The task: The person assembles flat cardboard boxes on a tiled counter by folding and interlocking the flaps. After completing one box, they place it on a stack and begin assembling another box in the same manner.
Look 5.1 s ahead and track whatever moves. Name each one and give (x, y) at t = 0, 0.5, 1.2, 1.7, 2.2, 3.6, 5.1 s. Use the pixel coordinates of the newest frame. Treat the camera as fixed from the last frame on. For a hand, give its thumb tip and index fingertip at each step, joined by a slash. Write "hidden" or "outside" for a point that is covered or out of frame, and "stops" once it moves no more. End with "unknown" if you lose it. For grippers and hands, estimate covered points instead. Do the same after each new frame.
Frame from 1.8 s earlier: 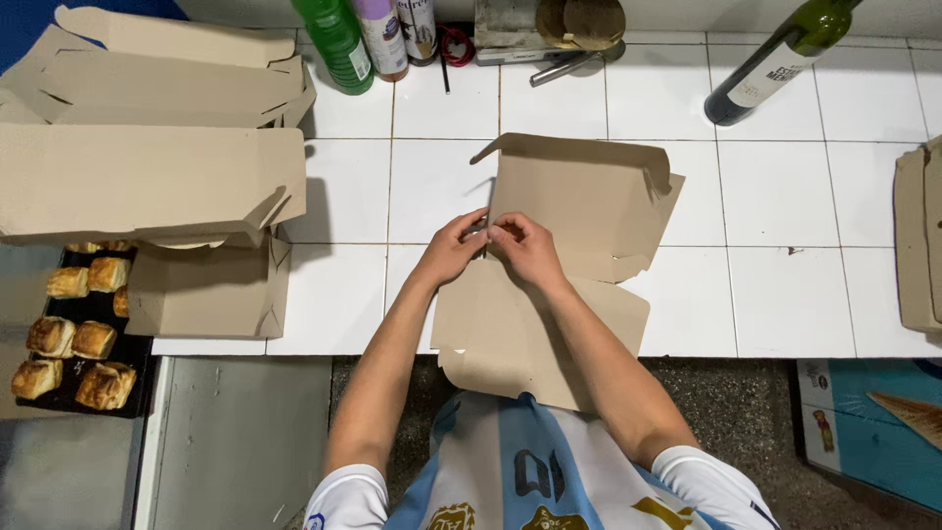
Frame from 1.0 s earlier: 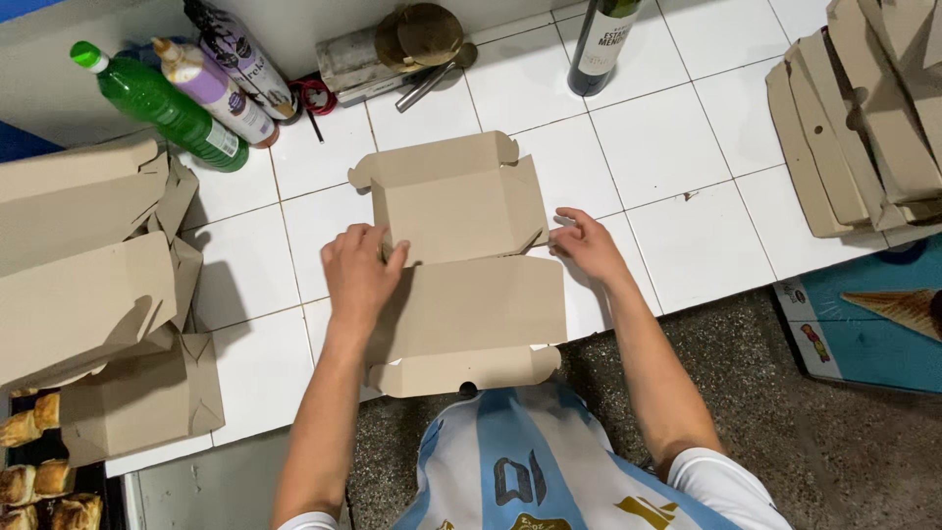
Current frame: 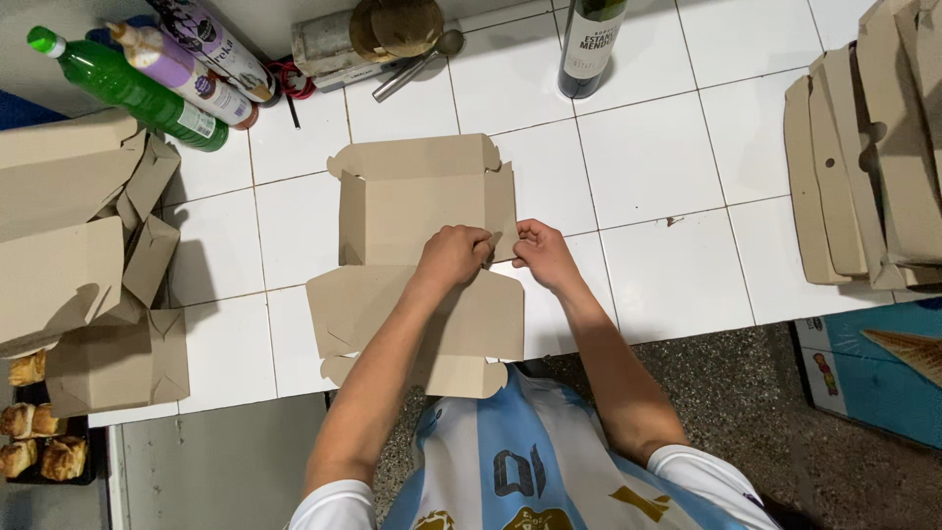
brown cardboard clamshell box: (418, 265) (418, 264) (422, 267) (422, 270) (420, 272) (406, 282) (406, 284)
left hand: (485, 247)/(490, 251) (483, 246)/(489, 251) (485, 246)/(494, 252) (486, 254)/(490, 263) (490, 256)/(495, 268) (481, 258)/(471, 266) (480, 243)/(466, 241)
right hand: (516, 249)/(507, 233) (516, 251)/(506, 222) (519, 255)/(512, 216) (517, 258)/(510, 221) (509, 256)/(505, 216) (489, 263)/(485, 255) (478, 249)/(482, 243)

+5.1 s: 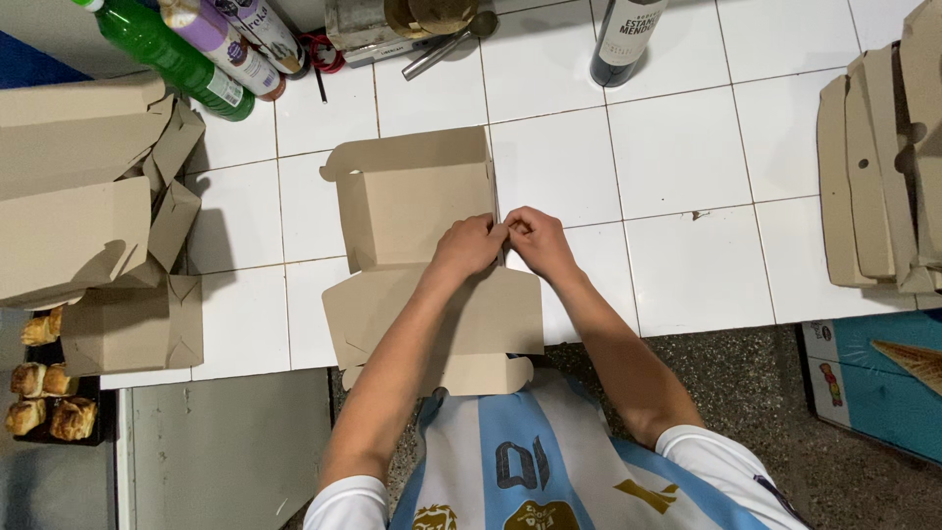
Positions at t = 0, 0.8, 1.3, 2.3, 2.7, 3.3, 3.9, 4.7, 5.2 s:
brown cardboard clamshell box: (427, 262) (426, 255) (429, 261) (440, 247) (441, 246) (429, 245) (437, 242) (446, 243) (436, 243)
left hand: (507, 221)/(490, 222) (308, 310)/(304, 293) (316, 319)/(326, 307) (357, 355)/(363, 333) (359, 355)/(364, 326) (351, 345)/(358, 327) (360, 349)/(362, 327) (373, 352)/(371, 326) (374, 348)/(379, 332)
right hand: (500, 231)/(505, 225) (552, 294)/(544, 277) (535, 280)/(537, 261) (372, 375)/(359, 354) (372, 371)/(355, 347) (360, 359)/(359, 350) (371, 360)/(373, 350) (392, 354)/(400, 350) (367, 354)/(360, 336)

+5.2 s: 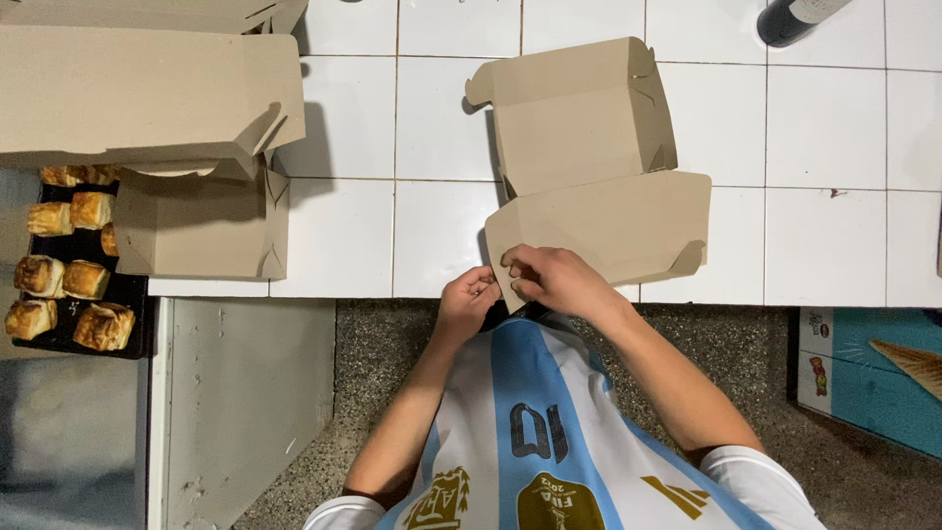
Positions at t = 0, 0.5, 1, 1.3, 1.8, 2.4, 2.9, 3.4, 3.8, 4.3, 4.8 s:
brown cardboard clamshell box: (587, 180) (588, 181) (589, 177) (595, 174) (595, 170) (597, 169) (601, 166) (608, 162) (613, 157) (624, 155) (621, 158)
left hand: (502, 284)/(503, 268) (504, 268)/(514, 263) (493, 268)/(498, 267) (511, 274)/(512, 268) (507, 267)/(507, 261) (522, 274)/(521, 271) (525, 260)/(521, 235) (527, 250)/(525, 239) (525, 243)/(524, 235) (548, 247)/(514, 211) (693, 269)/(697, 258)
right hand: (516, 286)/(507, 266) (512, 305)/(514, 277) (515, 293)/(530, 288) (514, 289)/(526, 285) (534, 273)/(545, 281) (539, 274)/(550, 281) (541, 276)/(552, 281) (528, 285)/(540, 277) (540, 280)/(552, 255) (732, 264)/(747, 244) (704, 254)/(696, 240)

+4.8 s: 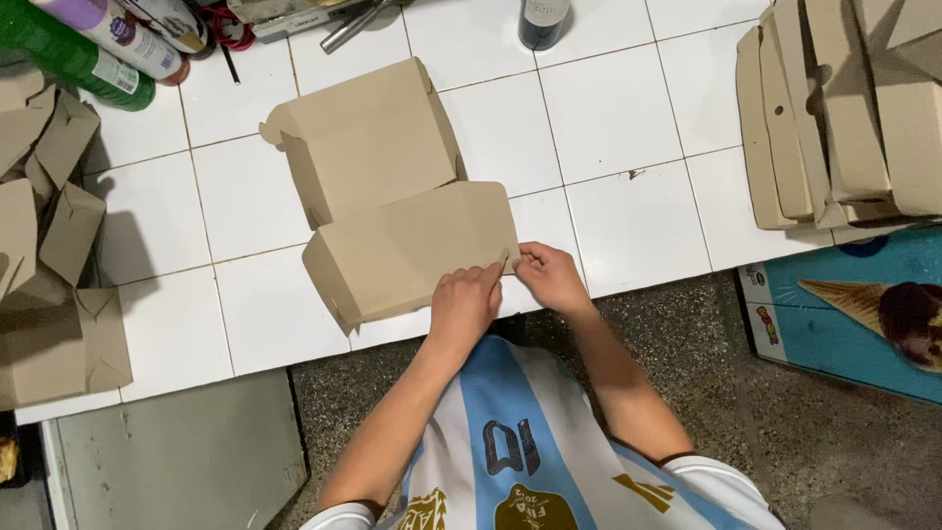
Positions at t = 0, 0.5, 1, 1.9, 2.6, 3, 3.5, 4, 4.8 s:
brown cardboard clamshell box: (391, 200) (400, 205) (407, 206) (405, 213) (401, 211) (396, 214) (394, 214) (397, 215) (383, 217)
left hand: (495, 286)/(500, 273) (495, 277)/(494, 270) (506, 276)/(500, 275) (498, 276)/(507, 260) (515, 275)/(498, 258) (491, 254)/(486, 264) (486, 258)/(472, 256) (492, 287)/(487, 263) (471, 289)/(478, 253)
right hand: (514, 265)/(508, 252) (522, 269)/(515, 246) (528, 272)/(522, 250) (515, 280)/(510, 258) (519, 267)/(505, 248) (510, 266)/(505, 260) (508, 273)/(504, 269) (512, 256)/(506, 249) (495, 296)/(482, 244)

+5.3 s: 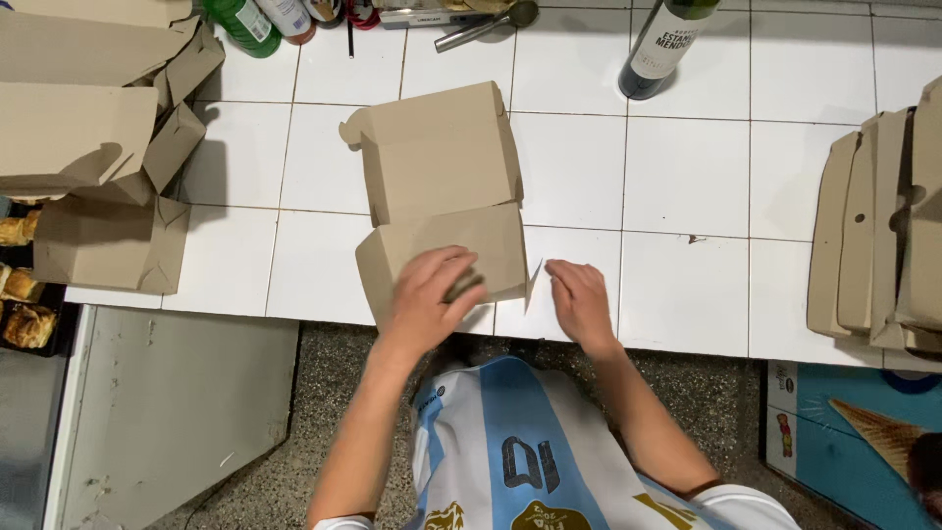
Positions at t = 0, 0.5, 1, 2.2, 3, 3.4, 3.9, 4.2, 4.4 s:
brown cardboard clamshell box: (445, 212) (442, 211) (446, 216) (505, 250) stops
left hand: (483, 293)/(477, 258) (359, 229)/(382, 219) (417, 266)/(415, 258) (426, 206)/(419, 176) (525, 162)/(524, 160) (519, 161)/(530, 151) (500, 157)/(490, 138) (472, 178)/(467, 147) (557, 283)/(558, 243)
right hand: (555, 279)/(546, 264) (490, 336)/(482, 333) (429, 341)/(450, 316) (577, 192)/(604, 169) (592, 181)/(590, 179) (589, 178)/(591, 173) (623, 168)/(642, 154) (678, 285)/(695, 251) (629, 308)/(644, 261)

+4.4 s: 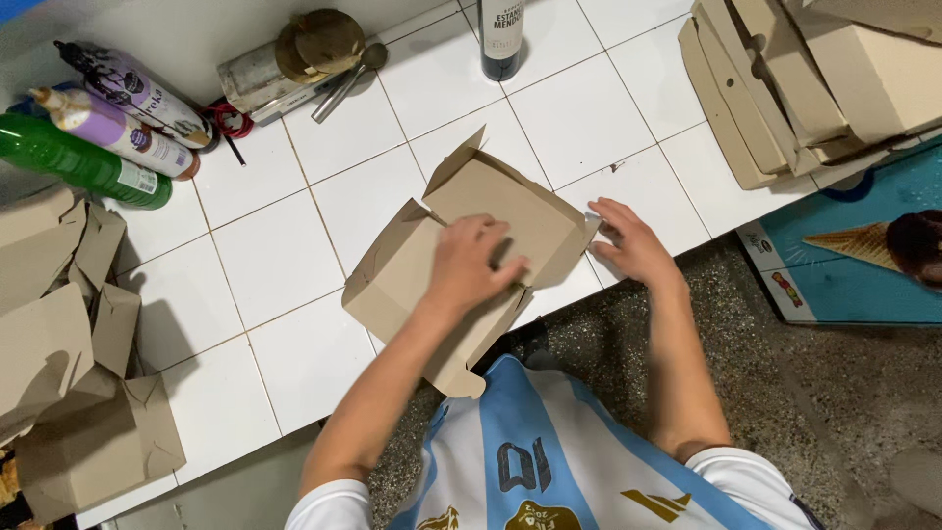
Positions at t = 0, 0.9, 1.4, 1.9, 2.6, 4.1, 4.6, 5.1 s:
brown cardboard clamshell box: (471, 258) (446, 246) (445, 237) (438, 227) (439, 229) (445, 228) (458, 231) (456, 230)
left hand: (527, 262)/(509, 228) (554, 231)/(549, 217) (554, 228)/(565, 176) (543, 225)/(553, 185) (525, 231)/(533, 222) (433, 133)/(432, 132) (432, 126)/(430, 131) (433, 125)/(432, 117)
right hand: (598, 251)/(588, 206) (567, 226)/(560, 208) (564, 218)/(555, 204) (563, 219)/(557, 208) (558, 212)/(556, 207) (458, 126)/(464, 125) (454, 119)/(460, 126) (459, 133)/(459, 131)

